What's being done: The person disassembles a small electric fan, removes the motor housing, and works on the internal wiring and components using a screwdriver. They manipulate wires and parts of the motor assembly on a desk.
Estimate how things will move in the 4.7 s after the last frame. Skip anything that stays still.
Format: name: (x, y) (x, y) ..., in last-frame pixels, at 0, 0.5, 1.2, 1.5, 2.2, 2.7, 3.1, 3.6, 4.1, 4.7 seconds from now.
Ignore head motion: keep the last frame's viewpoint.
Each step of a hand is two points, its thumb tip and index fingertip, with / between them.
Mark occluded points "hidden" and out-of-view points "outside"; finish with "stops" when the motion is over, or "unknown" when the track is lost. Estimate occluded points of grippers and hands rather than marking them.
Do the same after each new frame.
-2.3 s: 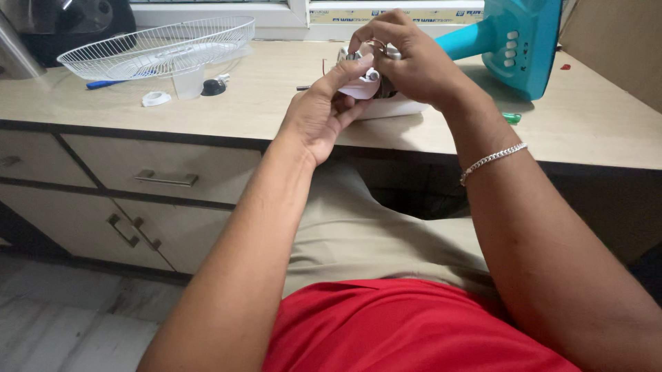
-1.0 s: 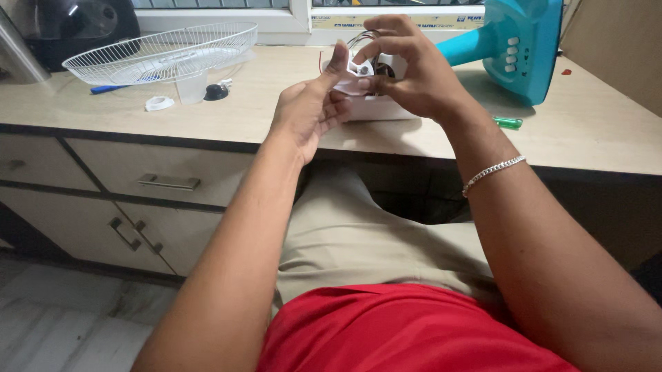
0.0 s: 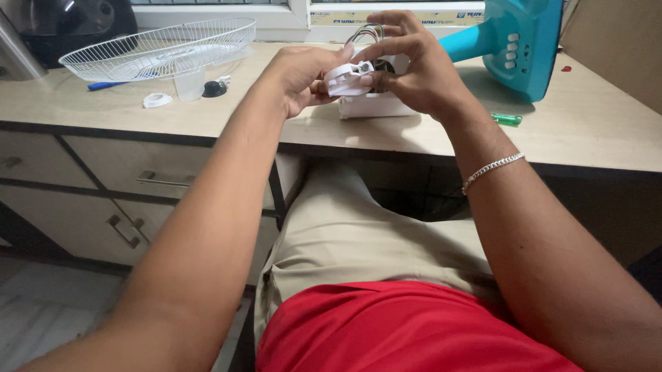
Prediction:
bundle of coloured motor wires: (362, 33) (349, 34) (343, 35) (337, 37) (329, 40) (323, 41) (317, 46) (315, 49) (319, 48) (323, 41)
left hand: (350, 48)/(346, 64) (331, 79)/(338, 69) (332, 68)/(332, 68) (330, 71)/(330, 61) (322, 72)/(315, 67) (310, 74)/(308, 71) (306, 74)/(304, 72) (304, 71)/(303, 73) (318, 76)/(311, 78) (327, 74)/(325, 63)

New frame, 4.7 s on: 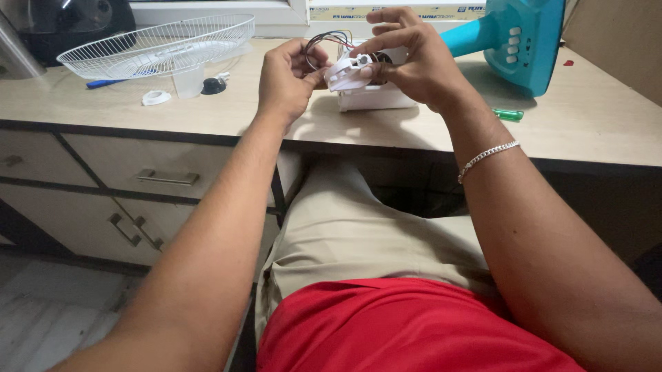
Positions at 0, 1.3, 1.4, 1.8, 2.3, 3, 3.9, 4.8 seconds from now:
left hand: (327, 71)/(325, 59) (332, 78)/(336, 72) (332, 83)/(337, 77) (336, 80)/(337, 70) (324, 82)/(336, 72) (337, 86)/(337, 72) (329, 83)/(336, 74) (338, 85)/(340, 71)

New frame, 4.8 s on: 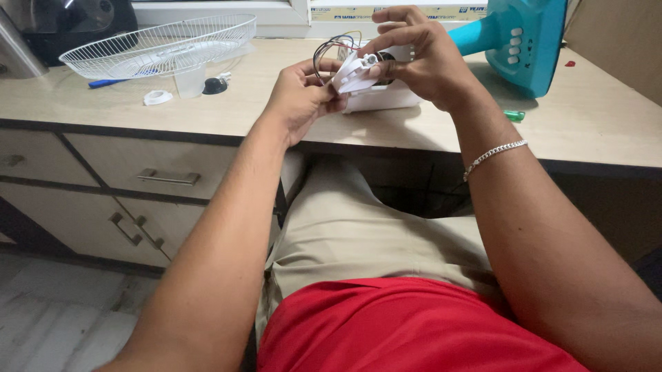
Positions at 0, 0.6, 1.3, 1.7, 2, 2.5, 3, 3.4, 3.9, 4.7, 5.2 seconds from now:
bundle of coloured motor wires: (329, 43) (326, 39) (328, 31) (331, 27) (330, 29) (329, 25) (331, 19) (330, 22) (332, 23) (335, 33) (333, 33)
left hand: (339, 86)/(341, 72) (335, 75)/(336, 73) (329, 65)/(328, 69) (334, 67)/(332, 67) (335, 65)/(334, 71) (330, 75)/(328, 58) (330, 54)/(331, 64) (333, 59)/(331, 73) (332, 62)/(331, 72) (335, 72)/(335, 81) (335, 77)/(338, 85)

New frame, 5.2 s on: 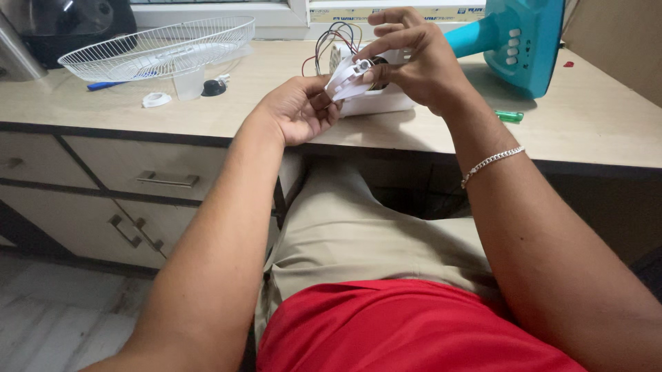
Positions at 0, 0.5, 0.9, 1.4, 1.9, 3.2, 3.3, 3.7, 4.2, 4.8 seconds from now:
left hand: (333, 79)/(336, 86) (316, 68)/(328, 85) (316, 73)/(324, 79) (320, 60)/(322, 69) (318, 55)/(316, 64) (325, 61)/(337, 76) (330, 65)/(338, 75) (329, 68)/(335, 72) (322, 76)/(327, 69) (322, 56)/(326, 63)

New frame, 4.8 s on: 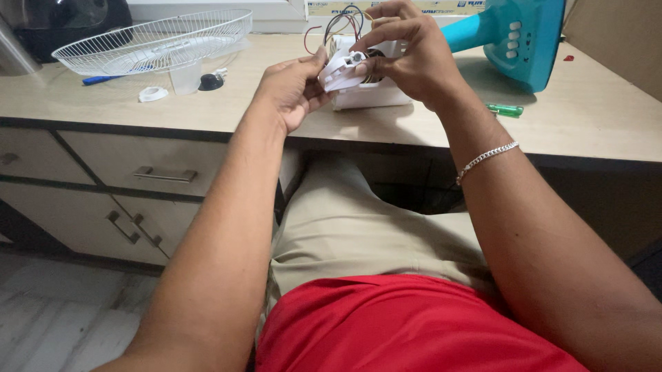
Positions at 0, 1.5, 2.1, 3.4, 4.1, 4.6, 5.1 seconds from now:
white plastic fan neck bracket: (342, 71) (345, 77) (334, 68) (330, 62) stops
left hand: (322, 50)/(327, 58) (328, 61)/(334, 70) (324, 79)/(313, 57) (324, 68)/(315, 57) (323, 73)/(313, 56) (317, 70)/(310, 58) (315, 69)/(310, 60)
right hand: (357, 73)/(354, 46) (359, 77)/(357, 52) (346, 75)/(357, 50) (336, 71)/(343, 62) (326, 74)/(341, 61) (324, 72)/(338, 62) (322, 68)/(336, 56)

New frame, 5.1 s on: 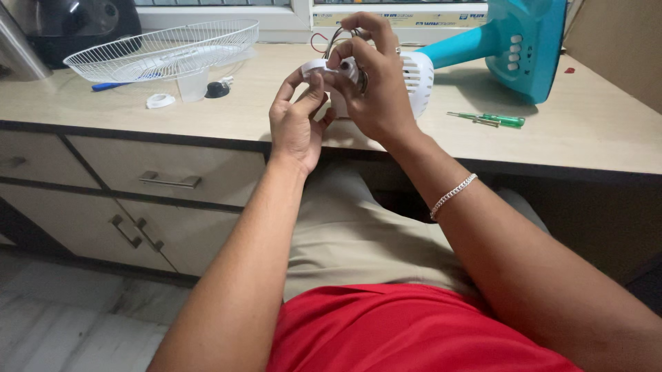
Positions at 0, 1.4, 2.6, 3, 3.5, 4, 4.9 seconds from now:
green screwdriver: (492, 119) (492, 119) (492, 119) (492, 119) (490, 115) (511, 32) (371, 31)
left hand: (317, 78)/(312, 69) (317, 86)/(310, 73) (320, 78)/(312, 66) (321, 86)/(312, 71) (322, 89)/(311, 72) (321, 95)/(311, 74) (320, 95)/(313, 74)
right hand: (324, 77)/(338, 66) (320, 87)/(333, 73) (331, 75)/(344, 69) (352, 58)/(367, 34) (471, 113)/(486, 105) (485, 36)/(490, 39) (353, 36)/(357, 42)

